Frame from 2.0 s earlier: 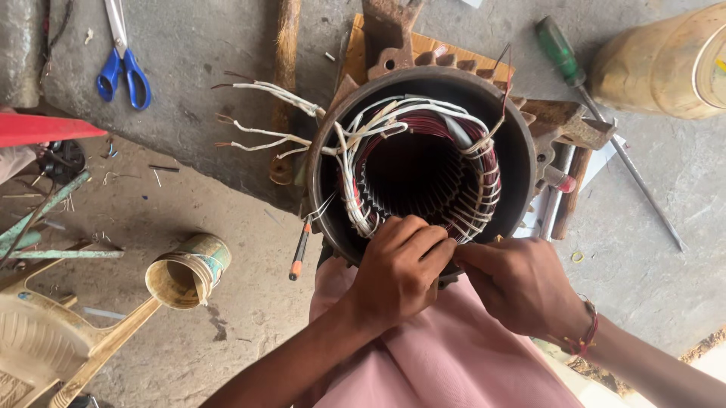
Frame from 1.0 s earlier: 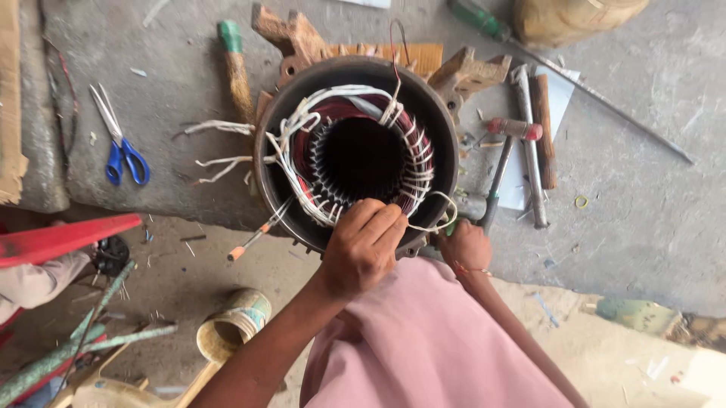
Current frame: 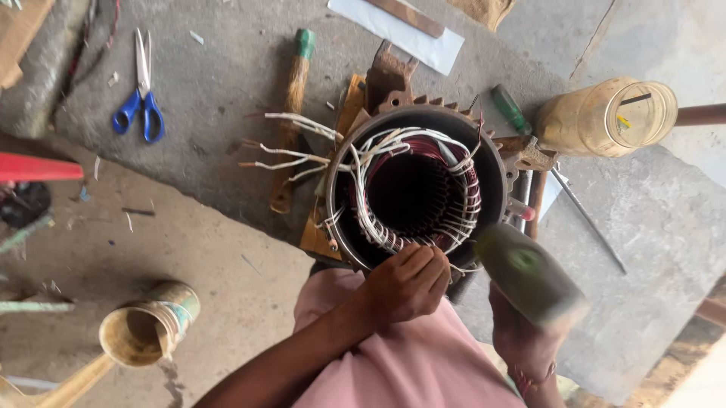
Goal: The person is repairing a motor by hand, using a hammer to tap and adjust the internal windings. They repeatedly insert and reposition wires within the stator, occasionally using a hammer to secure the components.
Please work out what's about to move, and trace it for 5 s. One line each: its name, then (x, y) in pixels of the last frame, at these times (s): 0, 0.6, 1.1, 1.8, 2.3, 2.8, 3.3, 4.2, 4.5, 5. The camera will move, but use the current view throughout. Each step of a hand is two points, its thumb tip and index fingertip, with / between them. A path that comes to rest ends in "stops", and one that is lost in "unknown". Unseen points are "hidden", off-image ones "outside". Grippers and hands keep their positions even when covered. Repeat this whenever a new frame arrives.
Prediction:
mallet with green handle: (529, 281) (486, 192) (452, 162) (424, 174) (425, 186) (435, 177) (443, 202) (608, 333) (611, 268) (528, 150)
white lacing cord: (463, 267) (472, 259) (471, 256) (459, 265) (467, 266) (472, 257) (461, 265) (474, 258) stops
right hand: (489, 281)/(499, 260) (479, 227)/(488, 196) (456, 207)/(447, 182) (441, 211)/(437, 172) (449, 207)/(431, 192) (454, 201)/(442, 164) (474, 234)/(465, 199) (528, 292)/(532, 279) (579, 287)/(585, 276) (521, 236)/(538, 223)

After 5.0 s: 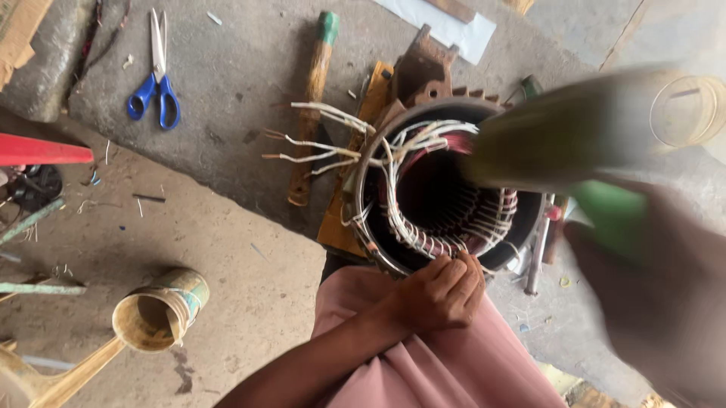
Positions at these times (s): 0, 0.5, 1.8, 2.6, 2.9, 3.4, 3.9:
mallet with green handle: (579, 153) (609, 305) hidden hidden hidden hidden hidden
white lacing cord: (504, 261) (498, 268) (481, 269) (502, 269) (502, 273) (505, 261) (508, 244)
left hand: (468, 267)/(467, 255) (468, 267)/(469, 258) (453, 281)/(463, 262) (470, 283)/(476, 263) (470, 298)/(471, 272) (479, 289)/(476, 257) (476, 281)/(474, 254)
right hand: (566, 245)/(583, 231) (568, 293)/(590, 297) (485, 286)/(481, 276) (500, 311)/(484, 281) (505, 318)/(488, 286) (503, 295)/(486, 276) (498, 235)/(492, 231)

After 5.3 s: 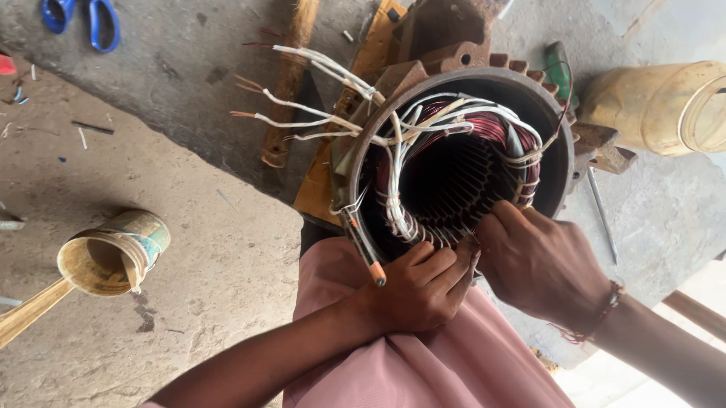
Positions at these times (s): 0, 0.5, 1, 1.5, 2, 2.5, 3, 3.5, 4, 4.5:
white lacing cord: (475, 238) (494, 253) (484, 253) (503, 259) (487, 250) (475, 253) (474, 260) (471, 255) (476, 226) (479, 249)
left hand: (470, 273)/(473, 247) (466, 277)/(475, 248) (468, 271)/(466, 253) (465, 267)/(470, 247) (464, 274)/(470, 248) (466, 280)/(473, 254) (451, 284)/(458, 256) (452, 282)/(460, 255) (459, 282)/(452, 272) (460, 284)/(457, 266)
right hand: (488, 239)/(499, 240) (525, 279)/(519, 259) (501, 231)/(485, 236) (525, 280)/(520, 259) (496, 242)/(495, 245) (491, 253)/(480, 260) (484, 283)/(473, 281) (484, 262)/(472, 265) (484, 230)/(464, 244) (498, 227)/(485, 245)

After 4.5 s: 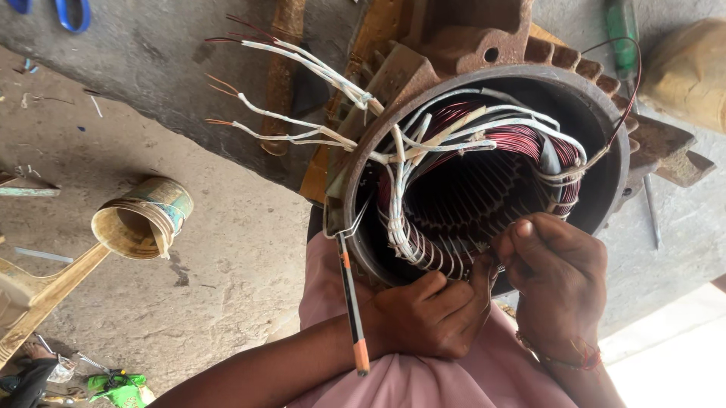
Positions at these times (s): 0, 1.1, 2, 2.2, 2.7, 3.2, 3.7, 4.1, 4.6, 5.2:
white lacing cord: (499, 252) (496, 257) (498, 251) (503, 240) (505, 250) (505, 261) (531, 275) (504, 243) (518, 255) (502, 245)
left hand: (475, 292)/(473, 270) (479, 288)/(471, 268) (475, 280)/(478, 255) (481, 249)/(488, 239) (498, 240)/(497, 240) (475, 240)/(491, 236) (483, 256)/(487, 250) (502, 286)/(493, 260) (509, 292)/(499, 273) (506, 296)/(503, 265)
right hand: (524, 225)/(506, 244) (533, 223)/(514, 244) (524, 235)/(504, 253) (525, 240)/(503, 253) (523, 260)/(505, 239) (504, 278)/(514, 267) (563, 253)/(570, 244) (529, 258)/(519, 249) (541, 270)/(551, 263) (540, 277)/(523, 246)

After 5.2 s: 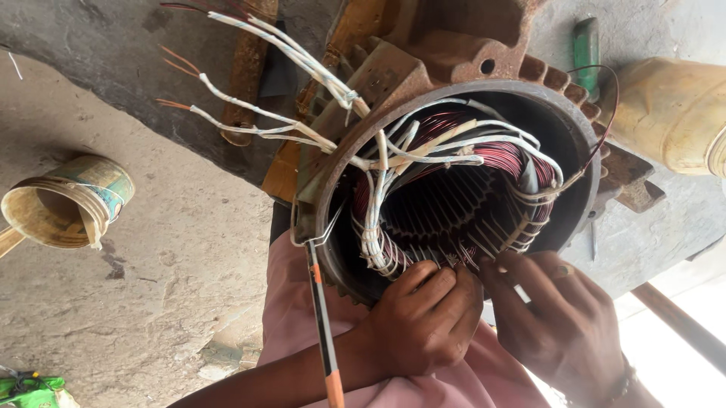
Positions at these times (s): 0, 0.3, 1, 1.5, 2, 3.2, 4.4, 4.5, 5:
white lacing cord: (470, 258) (476, 264) (484, 266) (486, 266) (468, 241) (439, 276) hidden hidden hidden
left hand: (472, 311)/(470, 279) (474, 311)/(468, 284) (475, 310)/(471, 286) (480, 307)/(471, 301) (477, 311)/(468, 307) (473, 313)/(469, 298) (448, 319)/(453, 287) (448, 320)/(454, 286) (442, 315)/(445, 270)
right hand: (502, 291)/(489, 261) (496, 286)/(496, 275) (513, 292)/(517, 278) (512, 268)/(504, 235) (466, 246)/(459, 238) (467, 227)/(440, 207) (429, 229)/(417, 197) (429, 231)/(419, 201) (428, 223)/(418, 200)

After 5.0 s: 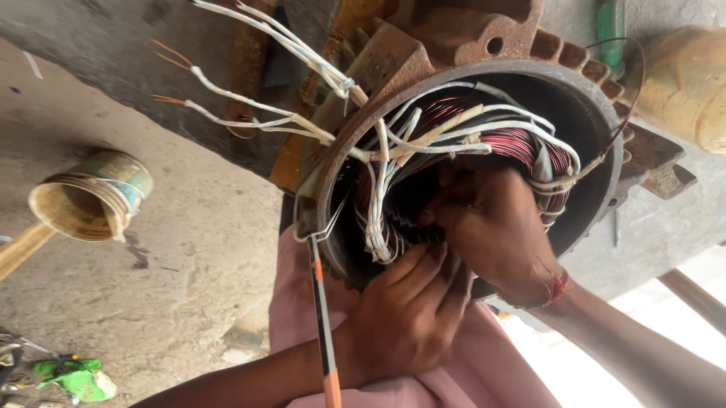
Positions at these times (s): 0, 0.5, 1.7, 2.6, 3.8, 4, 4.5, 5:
white lacing cord: hidden hidden (481, 185) (452, 165) (488, 173) (493, 177) (493, 176) (492, 194)
left hand: (456, 310)/(459, 263) (452, 255)/(444, 240) (447, 182)/(433, 195) (420, 151)/(416, 156) (470, 167)/(444, 180) (471, 163)/(442, 179) (467, 174)/(446, 185) (457, 199)/(433, 198)
right hand: (441, 215)/(429, 191) (453, 178)/(438, 155) (499, 217)/(505, 183) (468, 261)/(468, 225) (419, 257)/(451, 211) (420, 259)/(450, 207) (431, 250)/(450, 208) (489, 197)/(498, 183)

